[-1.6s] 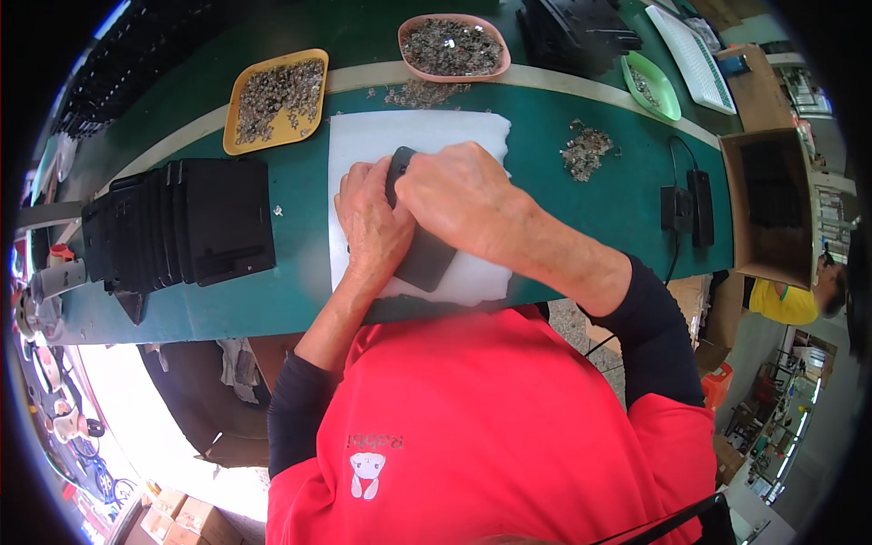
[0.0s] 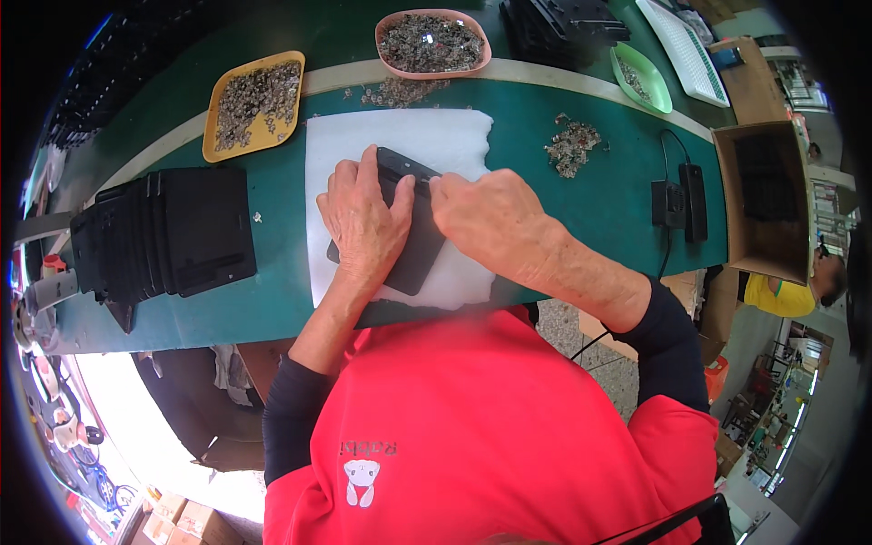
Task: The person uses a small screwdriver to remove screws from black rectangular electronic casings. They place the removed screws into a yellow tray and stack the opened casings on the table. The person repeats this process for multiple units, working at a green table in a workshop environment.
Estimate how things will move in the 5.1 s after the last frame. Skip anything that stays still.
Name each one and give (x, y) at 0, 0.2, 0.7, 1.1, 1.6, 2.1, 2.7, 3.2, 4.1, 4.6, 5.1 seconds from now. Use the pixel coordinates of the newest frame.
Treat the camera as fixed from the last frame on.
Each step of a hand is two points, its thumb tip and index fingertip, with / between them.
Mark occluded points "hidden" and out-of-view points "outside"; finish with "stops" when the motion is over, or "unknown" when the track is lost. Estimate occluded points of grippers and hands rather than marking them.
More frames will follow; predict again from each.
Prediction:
black rectangular casing: (409, 229) (405, 237) (399, 212) (395, 217) (400, 220) (394, 241) (401, 244) (401, 225) (426, 233) (433, 234) (437, 234)
small yellow-handled screwdriver: hidden hidden (460, 141) (448, 156) (449, 154) (455, 151) (459, 153) (450, 186) (427, 181) (427, 176) (426, 171)
left hand: (406, 183)/(372, 150) (402, 179)/(370, 147) (384, 163)/(363, 140) (373, 164)/(362, 146) (375, 163)/(371, 146) (366, 187)/(358, 166) (367, 219)/(351, 187) (360, 238)/(330, 211) (397, 194)/(383, 180) (402, 189)/(390, 182) (402, 187)/(391, 181)
right hand: (455, 212)/(444, 196) (423, 207)/(426, 203) (479, 147)/(457, 138) (470, 164)/(450, 156) (472, 166)/(457, 157) (476, 168)/(461, 153) (481, 168)/(467, 152) (479, 200)/(462, 183) (467, 203)/(444, 181) (469, 192)/(443, 173) (483, 179)/(441, 166)

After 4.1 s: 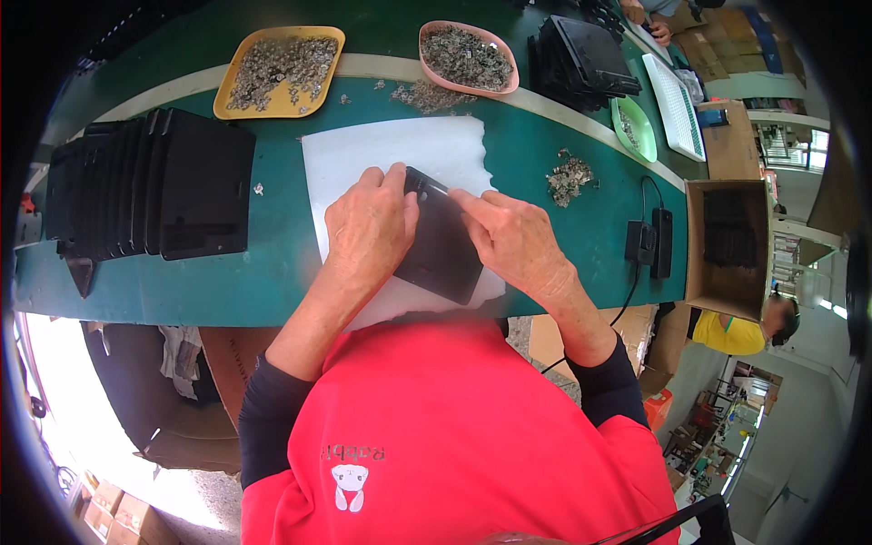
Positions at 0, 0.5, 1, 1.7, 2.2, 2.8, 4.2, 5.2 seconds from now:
black rectangular casing: (431, 238) (437, 241) (441, 241) (438, 243) (435, 245) (430, 236) (424, 236) (378, 195)
left hand: (410, 196)/(398, 179) (414, 192)/(402, 182) (415, 190)/(403, 182) (415, 191)/(401, 185) (413, 192)/(401, 187) (404, 186)/(398, 172) (402, 188)/(403, 159) (412, 256)/(426, 226)
right hand: (476, 217)/(457, 192) (480, 206)/(456, 184) (492, 197)/(453, 177) (485, 211)/(453, 182) (468, 204)/(461, 198) (468, 194)/(456, 192) (465, 197)/(463, 201) (466, 205)/(456, 203)

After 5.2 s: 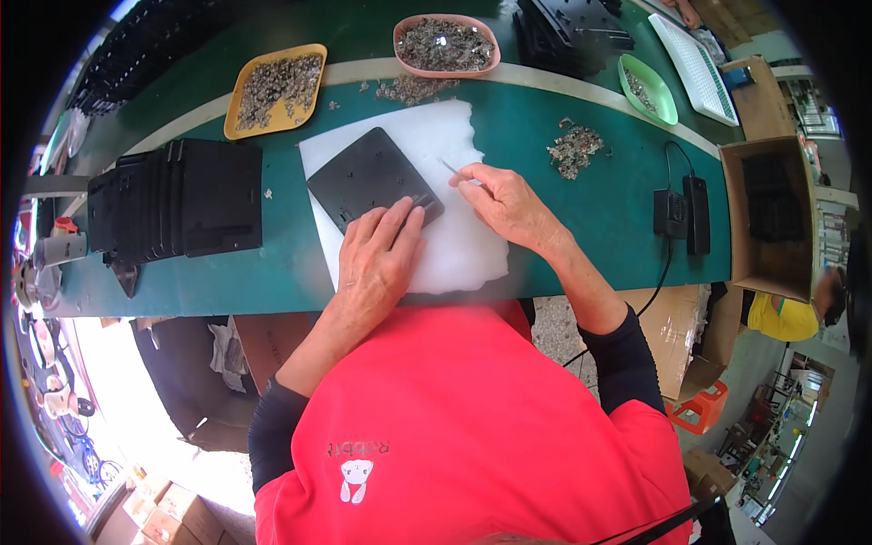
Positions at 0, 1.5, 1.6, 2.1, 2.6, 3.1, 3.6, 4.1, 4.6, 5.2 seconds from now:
small yellow-handled screwdriver: (452, 170) (492, 160) (494, 162) (463, 175) (464, 226) (450, 220) (465, 203) (455, 214) (426, 215) (393, 269)
left hand: (412, 242)/(419, 210) (423, 243)/(433, 212) (422, 244)/(432, 212) (424, 243)/(432, 210) (417, 254)/(399, 228) (418, 254)/(399, 231) (414, 262)/(392, 226) (397, 264)/(379, 230) (400, 264)/(387, 239) (399, 261)/(386, 239)
right hand: (461, 186)/(454, 186) (465, 174)/(464, 165) (467, 174)/(466, 165) (442, 191)/(451, 179) (440, 231)/(439, 218) (441, 217)/(442, 203) (435, 217)/(439, 204) (433, 236)/(431, 222) (402, 240)/(405, 223) (386, 266)/(390, 252)

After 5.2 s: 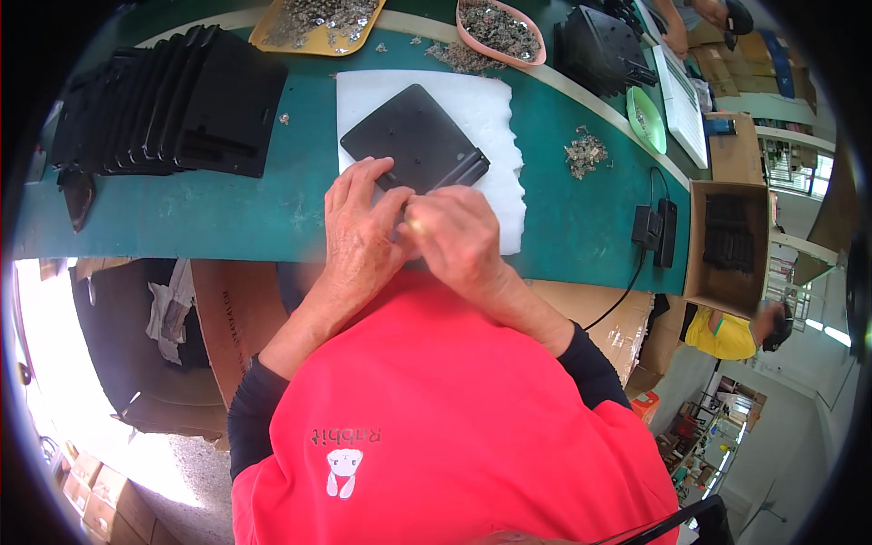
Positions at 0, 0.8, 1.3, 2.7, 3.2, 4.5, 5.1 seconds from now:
black rectangular casing: (413, 144) (471, 149) (546, 157) (637, 53) (633, 55) (650, 60) (667, 69)
small yellow-handled screwdriver: (416, 226) (519, 184) (510, 166) (509, 174) (585, 184) (591, 185) (583, 192)
stack of black casings: (601, 53) (601, 53) (601, 53) (601, 53) (599, 67) (621, 73) (646, 79)
left hand: (412, 222)/(407, 195) (410, 214)/(410, 189) (449, 219)/(478, 181) (588, 19)/(559, 14) (602, 26)/(555, 20) (625, 43)/(561, 28) (649, 53)/(609, 44)
right hand: (407, 222)/(418, 207) (491, 179)/(488, 162) (488, 159)/(475, 168) (500, 165)/(487, 174) (577, 160)/(562, 165) (583, 171)/(571, 174) (580, 175)/(569, 177)

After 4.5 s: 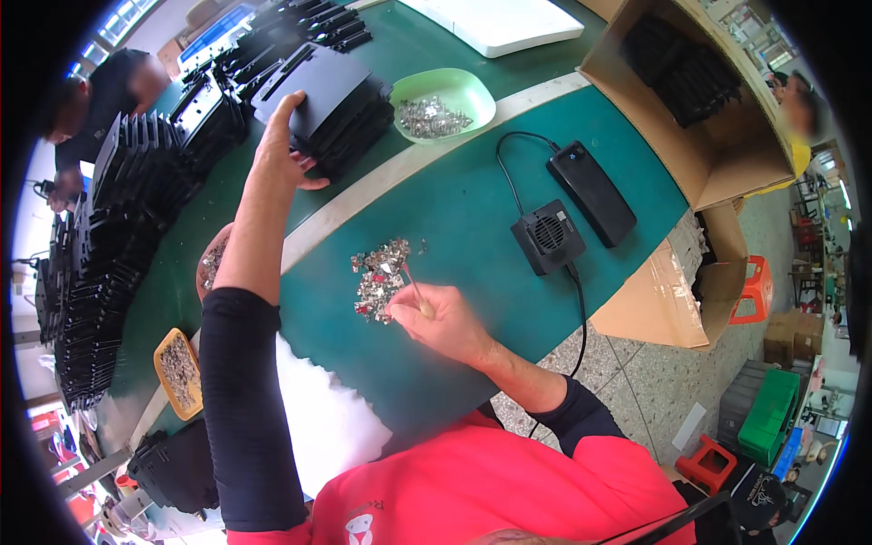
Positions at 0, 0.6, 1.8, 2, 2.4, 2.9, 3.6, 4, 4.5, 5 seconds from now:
black rectangular casing: (316, 90) (379, 29) (377, 13) stops
black rectangular casing: (188, 463) (188, 463) (188, 463) (188, 463) (188, 463) (188, 463) (288, 448) (278, 436) stops
small yellow-handled screwdriver: (421, 298) (419, 316) (446, 306) (445, 279) (430, 231) (434, 269) (358, 234) (336, 262) (311, 384) (327, 403)
stack of black casings: (338, 125) (393, 58) (385, 37) stops
left hand: (308, 91)/(287, 136) (366, 28)/(346, 66) (347, 193)/(334, 190) (323, 343)/(306, 326) (213, 487)/(202, 488) (205, 474)/(195, 476) (286, 404)/(288, 396) (308, 367)/(301, 349) (300, 411)/(307, 402) (325, 428)/(330, 426)
right hand: (391, 309)/(391, 314) (391, 317)/(393, 318) (412, 311)/(409, 309) (419, 291)/(416, 289) (410, 255)/(415, 255) (403, 282)/(407, 280) (367, 244)/(369, 232) (328, 288)/(338, 277) (301, 404)/(306, 400) (325, 425)/(331, 422)

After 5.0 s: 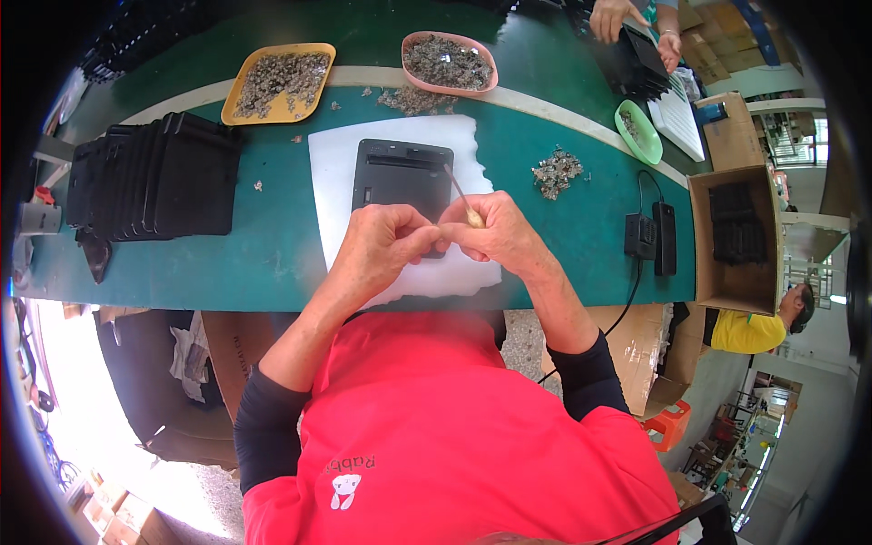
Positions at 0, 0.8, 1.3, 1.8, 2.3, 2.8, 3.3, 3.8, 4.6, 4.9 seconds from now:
black rectangular casing: (402, 191) (409, 221) (404, 219) (405, 219) (405, 217) (416, 223) stops
small yellow-handled screwdriver: (469, 208) (464, 158) (463, 165) (459, 165) (466, 164) (446, 150) (440, 183) (441, 188) hidden hidden
left hand: (436, 231)/(430, 236) (409, 189)/(398, 162) (411, 191)/(400, 162) (411, 193)/(400, 164) (412, 193)/(401, 167) (422, 197)/(429, 166) (417, 202)/(429, 171) (410, 208)/(439, 175) stops
right hand: (441, 228)/(443, 231) (450, 169)/(455, 173) (451, 171)/(460, 175) (449, 169)/(460, 175) (443, 173)/(453, 176) (445, 170)/(450, 165) (454, 205)/(449, 184) (454, 225)/(451, 184) (450, 225)/(449, 182) (458, 227)/(453, 189)

